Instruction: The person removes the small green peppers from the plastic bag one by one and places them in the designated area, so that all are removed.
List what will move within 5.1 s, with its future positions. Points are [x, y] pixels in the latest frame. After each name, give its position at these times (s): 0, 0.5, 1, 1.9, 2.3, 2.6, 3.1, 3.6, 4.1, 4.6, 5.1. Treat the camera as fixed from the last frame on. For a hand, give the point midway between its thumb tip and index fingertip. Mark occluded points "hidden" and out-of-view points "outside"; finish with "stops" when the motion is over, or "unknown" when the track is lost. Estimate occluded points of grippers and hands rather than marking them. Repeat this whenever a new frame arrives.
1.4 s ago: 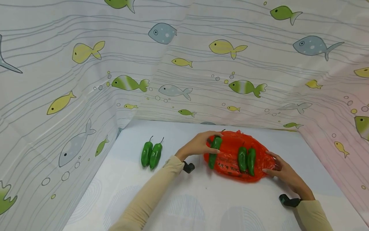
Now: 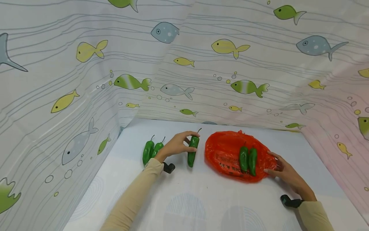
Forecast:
small green pepper: [193, 151] [181, 152] [174, 153] [168, 153] stops
left hand: [195, 144] [183, 145] [175, 146] [170, 146] [168, 145] [168, 146] [167, 145] [168, 146] [168, 144] [181, 138] [198, 138]

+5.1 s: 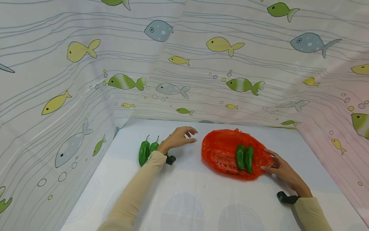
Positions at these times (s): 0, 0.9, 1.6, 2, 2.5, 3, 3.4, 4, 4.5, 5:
left hand: [194, 137] [214, 137] [231, 143] [237, 146] [241, 148] [243, 155] [241, 155] [241, 152] [237, 151] [237, 151]

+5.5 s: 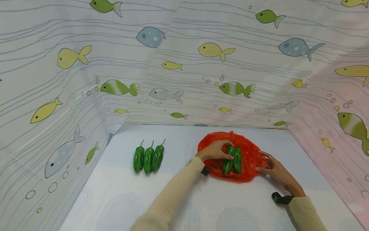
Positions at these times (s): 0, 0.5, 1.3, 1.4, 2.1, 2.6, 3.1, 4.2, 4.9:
small green pepper: [228, 160] [227, 159] [222, 158] [221, 157] [214, 155] [204, 152] [195, 153] [173, 158] [169, 160]
left hand: [231, 153] [230, 152] [225, 151] [224, 150] [217, 147] [205, 144] [196, 145] [174, 150] [170, 151]

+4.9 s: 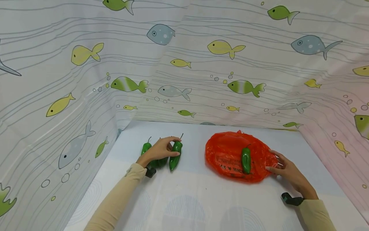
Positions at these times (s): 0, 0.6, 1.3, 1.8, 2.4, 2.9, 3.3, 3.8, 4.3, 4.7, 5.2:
left hand: [177, 148] [177, 150] [174, 150] [182, 144] [204, 139] [220, 141] [229, 144] [240, 149] [249, 155] [248, 156] [247, 159]

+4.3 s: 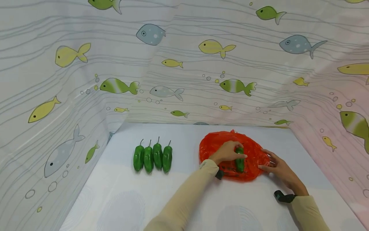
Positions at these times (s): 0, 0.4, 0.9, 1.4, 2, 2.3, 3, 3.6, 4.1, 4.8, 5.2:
small green pepper: [240, 159] [239, 160] [238, 162] [238, 161] [237, 158] [237, 159] [232, 156] [229, 155] [222, 154] [210, 153] [204, 153]
left hand: [242, 153] [242, 155] [241, 157] [239, 155] [240, 151] [240, 152] [236, 149] [232, 148] [225, 147] [212, 146] [205, 146]

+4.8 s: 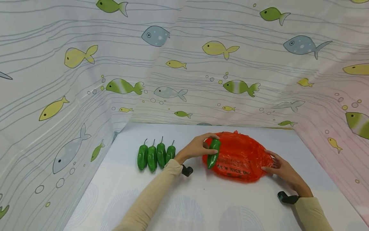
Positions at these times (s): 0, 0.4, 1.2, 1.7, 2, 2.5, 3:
small green pepper: [213, 153] [207, 153] [195, 153] [186, 155] [183, 154] [181, 155] [178, 157]
left hand: [215, 146] [209, 146] [196, 147] [187, 148] [184, 147] [183, 147] [181, 149]

